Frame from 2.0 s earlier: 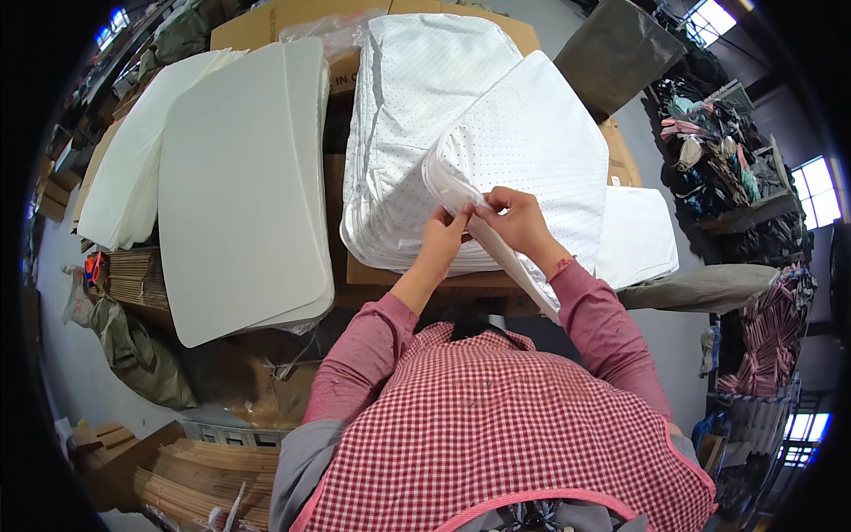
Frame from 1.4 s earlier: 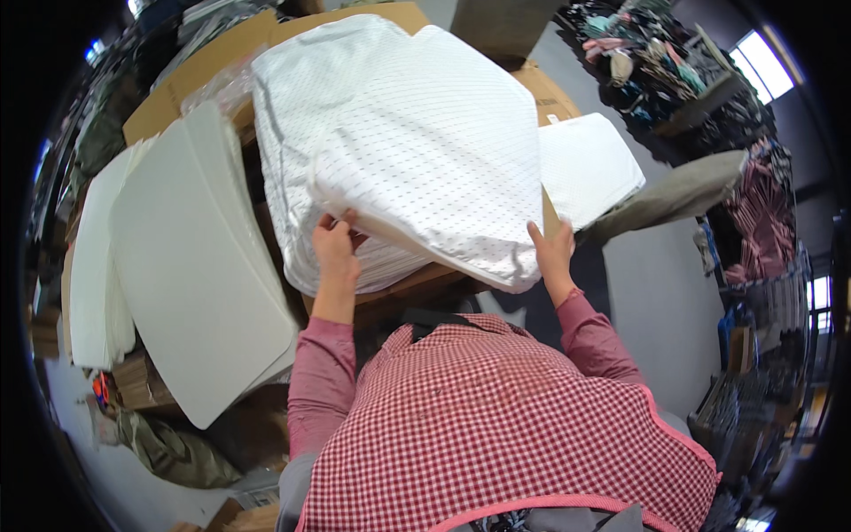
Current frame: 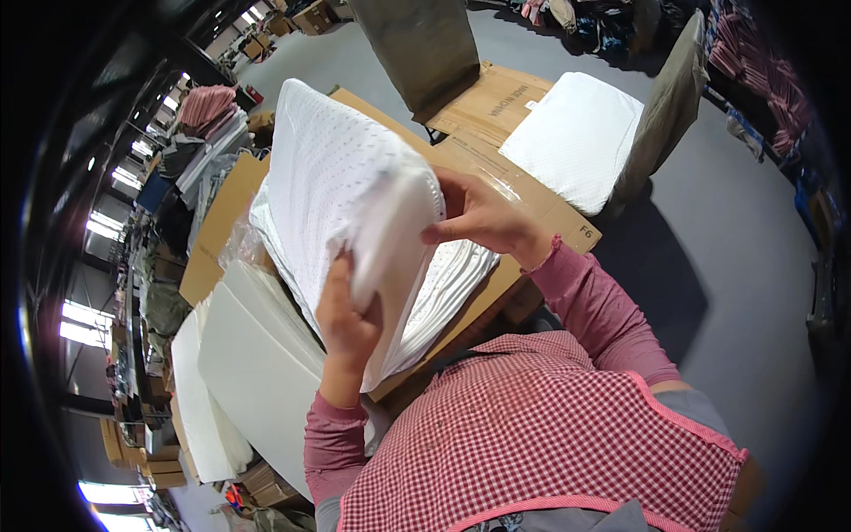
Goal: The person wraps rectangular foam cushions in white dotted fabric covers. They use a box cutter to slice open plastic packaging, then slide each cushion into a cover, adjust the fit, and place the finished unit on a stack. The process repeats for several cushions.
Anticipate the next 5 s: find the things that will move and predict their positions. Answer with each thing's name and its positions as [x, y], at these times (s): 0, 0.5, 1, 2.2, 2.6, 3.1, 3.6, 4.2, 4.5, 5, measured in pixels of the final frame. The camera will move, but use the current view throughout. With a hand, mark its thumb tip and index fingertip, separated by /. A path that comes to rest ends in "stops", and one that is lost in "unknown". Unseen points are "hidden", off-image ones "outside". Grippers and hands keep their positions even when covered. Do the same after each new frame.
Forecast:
white dotted fabric cover: [343, 186] [314, 161] [347, 197] [360, 203] [356, 186] [384, 155] [396, 171] [433, 180] [429, 183] [422, 188]
white rounded rectangular board: hidden [379, 249] hidden [406, 288] [403, 288] [503, 279] [686, 312] hidden hidden outside
thin white foam pad: [392, 253] [333, 190] [398, 232] [396, 250] [401, 214] [439, 161] [468, 198] hidden hidden hidden
left hand: [365, 282]/[339, 249] [315, 269]/[315, 249] [408, 291]/[389, 248] [359, 331]/[336, 288] [349, 277]/[351, 239] [368, 219]/[376, 177] [409, 245]/[415, 219] [463, 286]/[440, 245] unknown
right hand: [426, 236]/[401, 176] [439, 197]/[422, 164] [426, 205]/[415, 204] [430, 246]/[422, 227] [401, 297]/[397, 285] [579, 284]/[571, 262] [812, 337]/[806, 337] unknown

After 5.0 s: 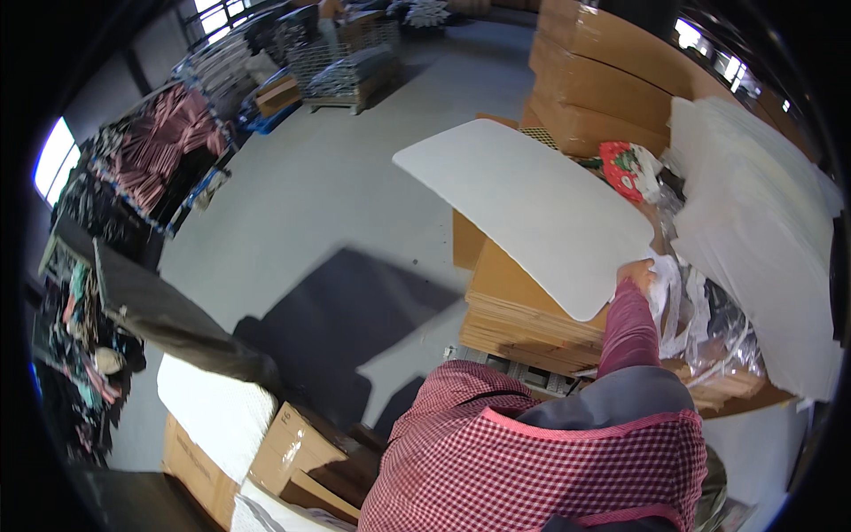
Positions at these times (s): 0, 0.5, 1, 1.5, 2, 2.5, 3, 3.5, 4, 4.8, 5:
white rounded rectangular board: [539, 206] [472, 196] [472, 196] [472, 196] [472, 196] [472, 196] [472, 196] [472, 196] [472, 196] hidden hidden
white rounded rectangular board: outside outside outside outside outside hidden [262, 428] [285, 483] outside [327, 500] [326, 472]
thin white foam pad: hidden hidden hidden hidden hidden hidden hidden outside outside outside [310, 531]
right hand: [632, 258]/[642, 257] [436, 244]/[433, 235] [355, 502]/[354, 502] outside outside unknown

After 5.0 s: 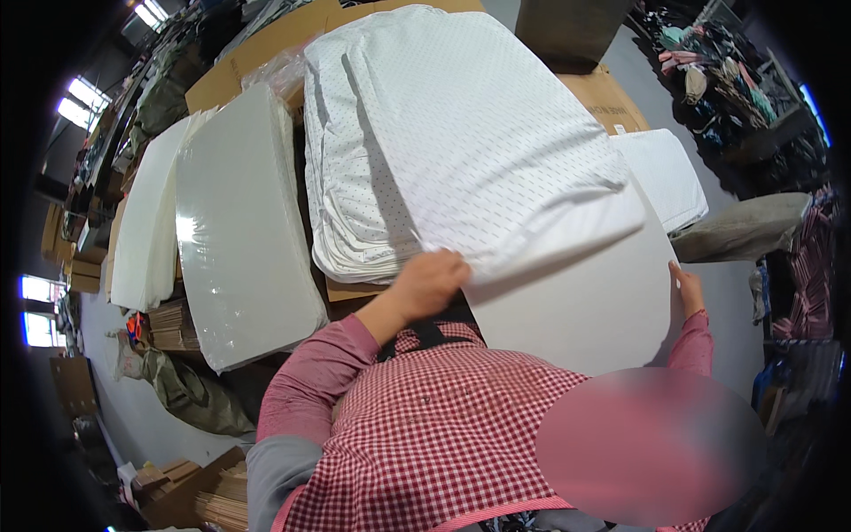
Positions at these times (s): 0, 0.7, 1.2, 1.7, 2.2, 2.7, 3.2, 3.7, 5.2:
white dotted fabric cover: [485, 146] [502, 130] outside [395, 28] [375, 92] [367, 101] [367, 113] [383, 183] [430, 196]
white rounded rectangular board: [578, 306] [608, 277] [530, 154] [436, 226] [437, 259] [430, 274] [435, 281] [449, 363] hidden
thin white foam pad: [558, 239] [589, 178] outside [411, 84] [392, 158] [385, 181] [390, 196] [451, 349] [463, 313]
left hand: [452, 279]/[455, 269] [455, 246]/[458, 236] [322, 41]/[323, 44] [280, 101]/[284, 113] [299, 180]/[294, 188] [291, 199]/[291, 201] [300, 201]/[304, 196] [320, 333]/[333, 331] [367, 338]/[365, 323]
right hand: [671, 263]/[677, 283] [687, 180]/[698, 208] [641, 80]/[634, 95] [519, 84]/[530, 47] [488, 130]/[484, 104] [489, 136]/[486, 137] [512, 162]/[511, 164] [615, 285]/[611, 285] [599, 240]/[592, 229]

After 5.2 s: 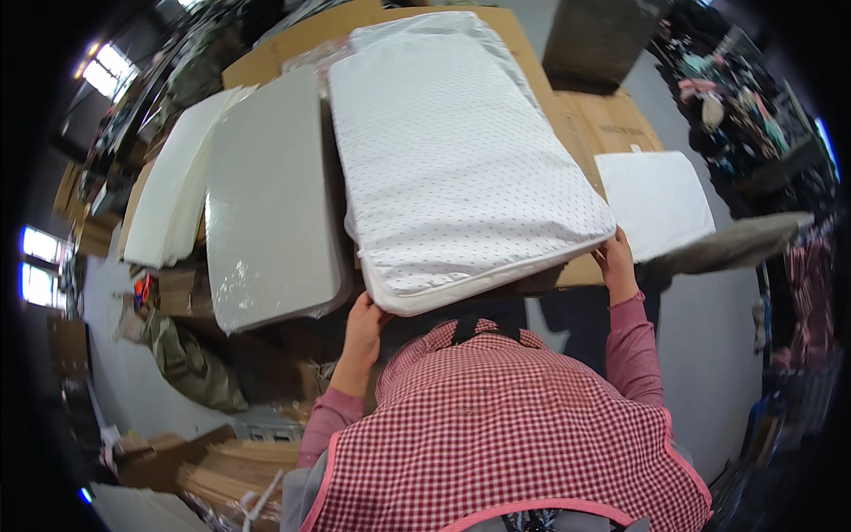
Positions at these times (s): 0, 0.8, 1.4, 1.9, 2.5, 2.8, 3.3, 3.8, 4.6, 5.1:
white dotted fabric cover: [459, 173] [450, 165] [455, 168] [449, 164] [464, 173] [470, 174] [466, 167] [418, 170] [384, 170] [387, 166]
thin white foam pad: [479, 285] [449, 294] [453, 290] [443, 285] hidden hidden hidden hidden hidden hidden
left hand: [384, 299]/[384, 286] [397, 296]/[399, 298] [358, 266]/[351, 269] [336, 278]/[331, 282] [411, 284]/[433, 283] [444, 280]/[451, 282] [424, 274]/[433, 279] [291, 262]/[303, 253] [323, 254]/[331, 243] [316, 248]/[327, 235]
right hand: [607, 230]/[601, 222] [501, 270]/[497, 263] [493, 265]/[503, 279] [471, 272]/[474, 280] [479, 278]/[473, 282] [476, 296]/[477, 301] [503, 296]/[506, 291] [545, 269]/[547, 266] [490, 256]/[496, 256] [479, 263]/[481, 256]

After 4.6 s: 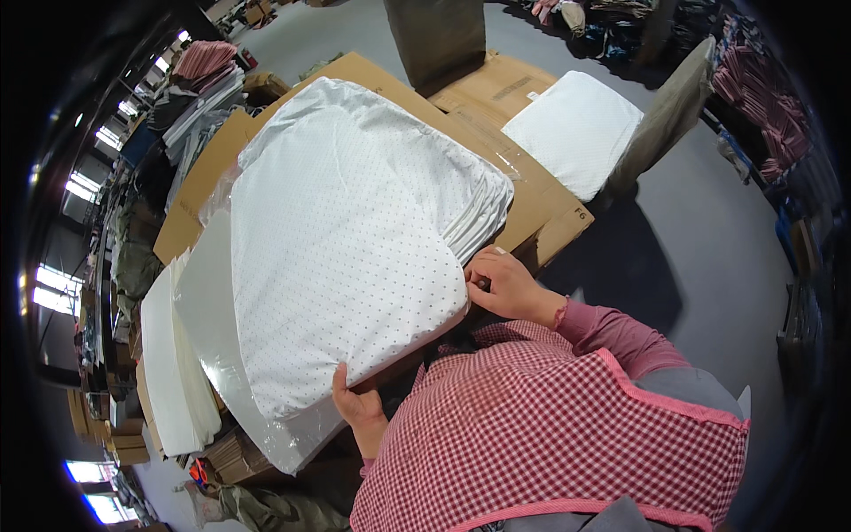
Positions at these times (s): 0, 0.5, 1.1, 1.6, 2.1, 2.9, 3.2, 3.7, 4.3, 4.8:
white dotted fabric cover: [339, 266] [339, 264] [345, 251] [373, 114] [569, 63] [577, 126] stops
left hand: [335, 368]/[335, 354] [326, 370]/[327, 351] [359, 361]/[355, 347] [388, 277]/[372, 257] [473, 193]/[465, 195] [397, 404]/[401, 401] [317, 434]/[319, 433] [249, 442]/[254, 449] [277, 458]/[278, 457] [380, 426]/[380, 418]
right hand: [472, 286]/[476, 283] [466, 300]/[464, 292] [442, 212]/[436, 220] [517, 191]/[494, 170] [613, 108]/[611, 103] [572, 215]/[573, 219] [561, 191]/[559, 192] [366, 353]/[358, 340] [384, 390]/[377, 383] [419, 425]/[411, 422]

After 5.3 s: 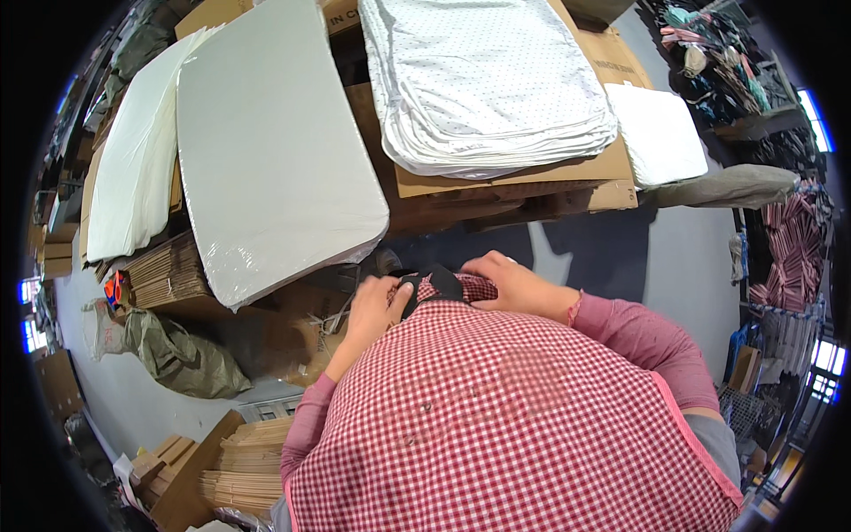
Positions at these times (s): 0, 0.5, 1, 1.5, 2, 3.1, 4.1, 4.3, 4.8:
yellow and black box cutter: hidden hidden hidden hidden hidden hidden [416, 305] [375, 298] [370, 276]
left hand: [409, 292]/[395, 287] [444, 361]/[451, 347] [438, 319]/[432, 313] [435, 270]/[429, 268] [480, 237]/[481, 246] [429, 243]/[445, 265] [310, 221]/[315, 190] [310, 216]/[316, 180] [307, 204]/[317, 176]
right hand: [477, 296]/[463, 270] [482, 331]/[476, 323] [487, 332]/[475, 317] [476, 294]/[474, 275] [481, 296]/[488, 285] [484, 302]/[449, 254] [415, 331]/[413, 327] [378, 318]/[373, 321] [365, 286]/[360, 294]

